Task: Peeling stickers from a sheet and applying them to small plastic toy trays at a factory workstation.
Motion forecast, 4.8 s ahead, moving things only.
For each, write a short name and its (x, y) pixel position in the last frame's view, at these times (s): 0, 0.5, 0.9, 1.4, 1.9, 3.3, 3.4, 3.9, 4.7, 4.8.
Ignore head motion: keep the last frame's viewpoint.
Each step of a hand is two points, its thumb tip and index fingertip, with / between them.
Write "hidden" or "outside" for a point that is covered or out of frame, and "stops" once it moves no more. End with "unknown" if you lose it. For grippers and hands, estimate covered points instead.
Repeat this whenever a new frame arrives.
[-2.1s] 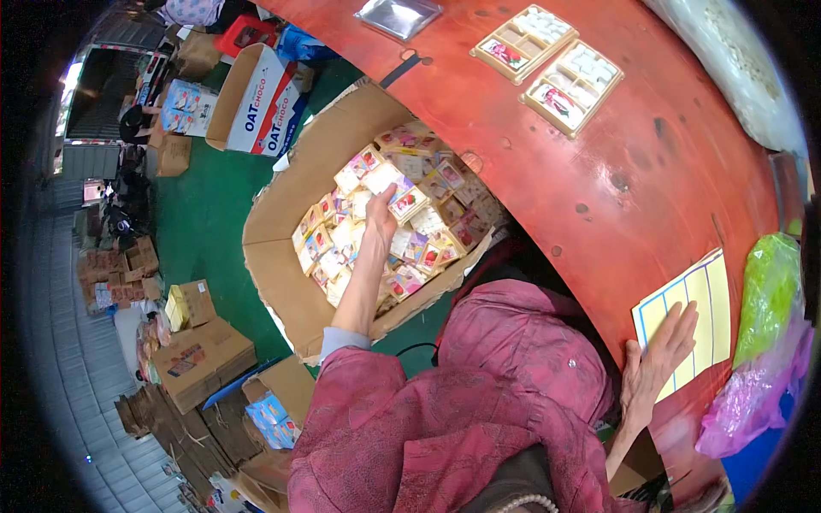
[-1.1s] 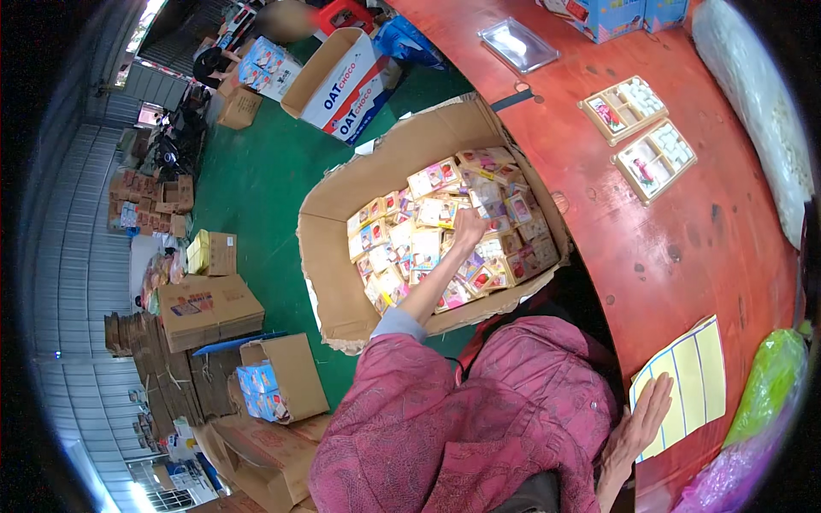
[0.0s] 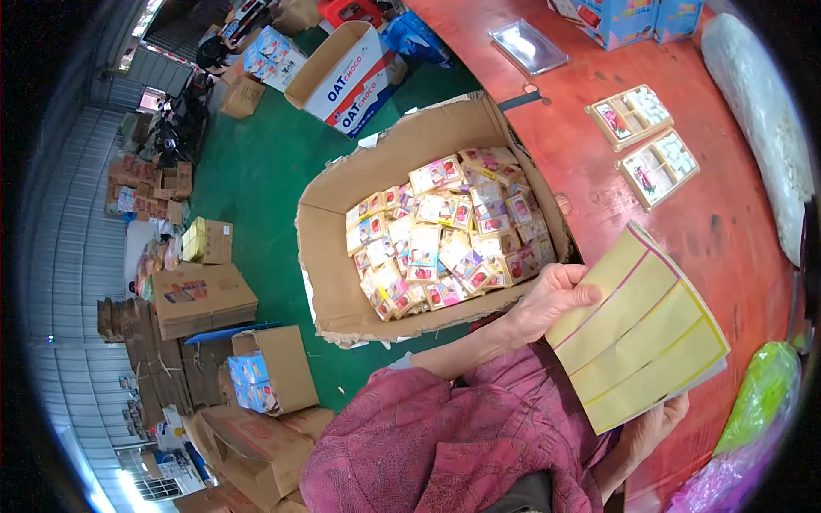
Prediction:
folded empty yellow sticker backing sheet: (638, 330) (637, 321) (648, 338) (658, 316) (664, 311) (682, 373) (682, 378) outside hidden hidden
left hand: (598, 298)/(611, 287) (586, 274)/(604, 278) (601, 287)/(622, 293) (576, 349)/(586, 264) (571, 296)/(583, 279) (632, 317)/(652, 318) (635, 321)/(656, 318) (645, 392)/(653, 398) (644, 383)/(651, 389) (644, 382)/(651, 387)
right hand: (662, 380)/(658, 372) (650, 371)/(662, 359) (654, 377)/(661, 364) (664, 351)/(660, 341) (643, 343)/(640, 334) (685, 433)/(675, 384) (679, 428)/(674, 390) outside (575, 428)/(586, 427) (576, 430)/(587, 429)

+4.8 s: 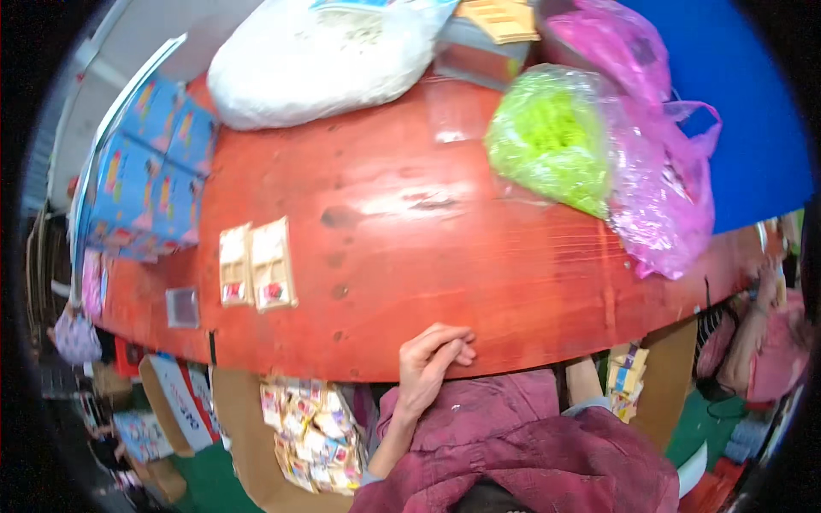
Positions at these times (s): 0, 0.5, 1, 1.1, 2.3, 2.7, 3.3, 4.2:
multicolored printed sticker sheet: (350, 4) (350, 4) (350, 4) (350, 4) outside outside outside (381, 255)
left hand: (457, 342)/(469, 332) (461, 337)/(474, 328) (466, 340)/(482, 330) (468, 341)/(484, 329) (450, 319)/(466, 301) (449, 312)/(465, 299) (389, 286)/(401, 267) (332, 338)/(324, 319)
right hand: (556, 344)/(561, 330) (568, 400)/(576, 396) (481, 24)/(487, 23) outside outside outside unknown

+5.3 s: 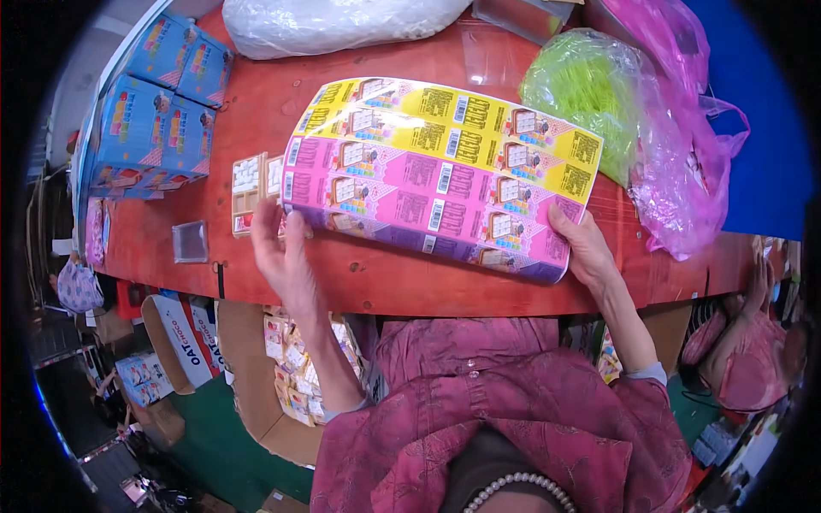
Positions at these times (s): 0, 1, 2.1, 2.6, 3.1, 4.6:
multicolored printed sticker sheet: (439, 173) (448, 126) (505, 167) (392, 201) (400, 191) (425, 220)
left hand: (293, 214)/(271, 199) (247, 285)/(237, 231) (342, 137)/(366, 123) (259, 248)/(259, 239) (263, 258)/(250, 244) (307, 269)/(281, 252)
right hand: (554, 206)/(538, 192) (744, 146)/(724, 90) (654, 68)/(618, 36) (550, 180)/(530, 163) (559, 207)/(571, 134) (453, 250)/(445, 227)

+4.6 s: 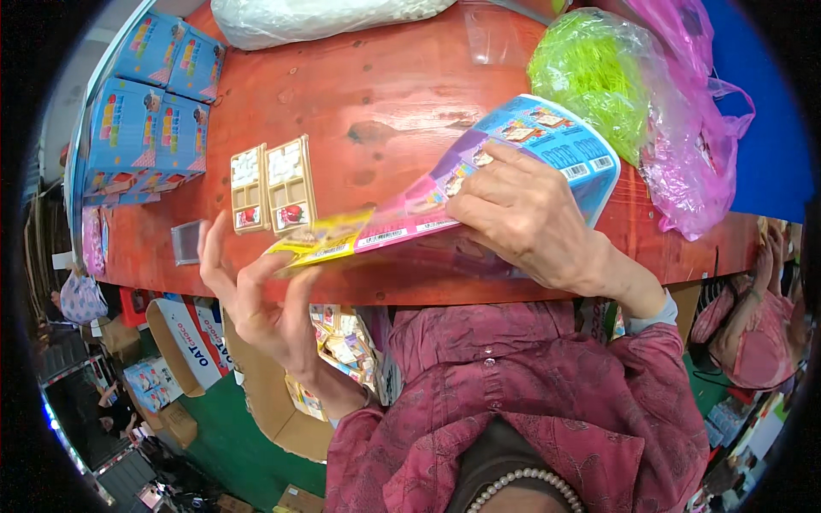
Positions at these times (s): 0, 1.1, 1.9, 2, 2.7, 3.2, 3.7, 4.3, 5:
multicolored printed sticker sheet: (443, 205) (482, 240) (486, 232) (488, 228) (426, 211) (439, 252) (415, 216) (434, 234) (428, 227)
left hand: (317, 264)/(288, 248) (380, 231)/(371, 225) (349, 207)/(342, 197) (392, 190)/(388, 177) (392, 212)/(369, 171) (371, 213)/(361, 177) (343, 216)/(341, 197) (331, 215)/(330, 183) (348, 211)/(356, 193)
right hand: (472, 236)/(464, 212) (556, 145)/(556, 144) (560, 108)/(561, 121) (544, 96)/(544, 107) (423, 268)/(426, 162) (429, 216)/(412, 205) (482, 153)/(461, 154) (469, 172)/(442, 154) (504, 166)/(498, 124)

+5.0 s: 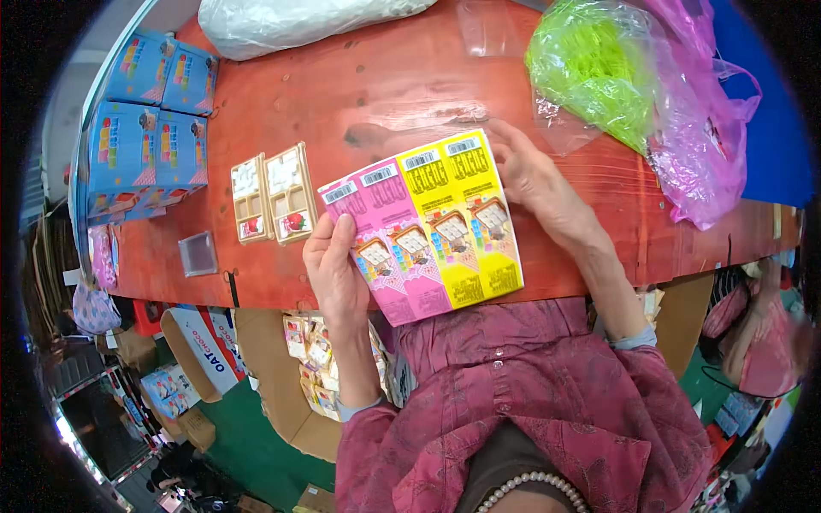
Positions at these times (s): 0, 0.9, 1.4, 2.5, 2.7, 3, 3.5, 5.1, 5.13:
multicolored printed sticker sheet: (426, 231) (441, 241) (482, 216) (485, 223) (488, 221) (484, 210) (468, 205) (434, 230) (436, 229)
left hand: (345, 219)/(352, 200) (367, 255)/(375, 232) (392, 246)/(401, 235) (398, 256)/(394, 229) (401, 256)/(394, 227) (413, 248)/(404, 224) (389, 233)/(387, 232) (398, 245)/(408, 245) (400, 244)/(411, 244)
right hand: (497, 164)/(492, 120) (475, 174)/(470, 143) (480, 143)/(471, 123) (424, 263)/(419, 248) (427, 263)/(417, 249) (424, 241)/(415, 226) (457, 266)/(451, 221) (405, 247)/(401, 237) (405, 246)/(403, 237)

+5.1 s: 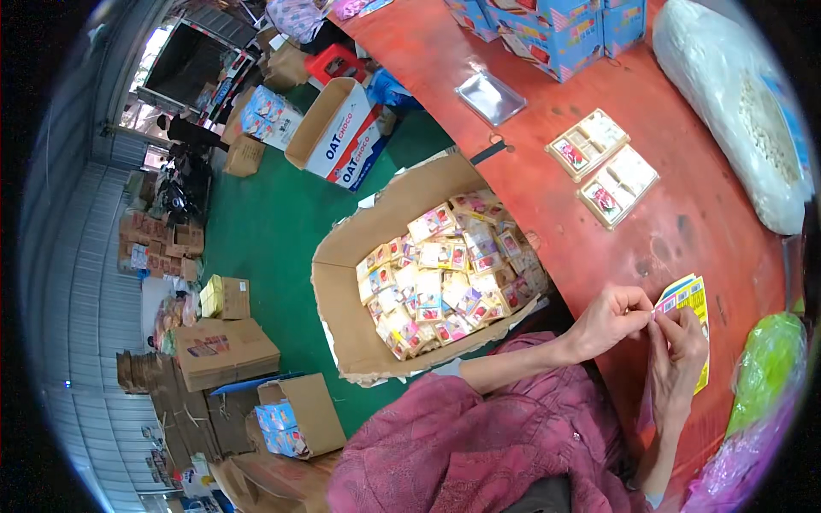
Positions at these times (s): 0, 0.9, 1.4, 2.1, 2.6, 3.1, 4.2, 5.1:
multicolored printed sticker sheet: (676, 340) (691, 346) (696, 352) (694, 359) (692, 364) (693, 367) (700, 342) (699, 355)
left hand: (649, 316)/(650, 324) (642, 329)/(645, 332) (644, 332)/(649, 336) (644, 339)/(649, 340) (643, 334)/(645, 345) (642, 338)/(646, 348) (640, 345)/(651, 339) (644, 347)/(650, 349)
right hand: (657, 324)/(660, 318) (657, 343)/(659, 341) (655, 348)/(659, 341) (654, 355)/(657, 348) (645, 357)/(651, 355) (646, 358)/(652, 355) (654, 351)/(662, 344) (651, 361)/(659, 353)

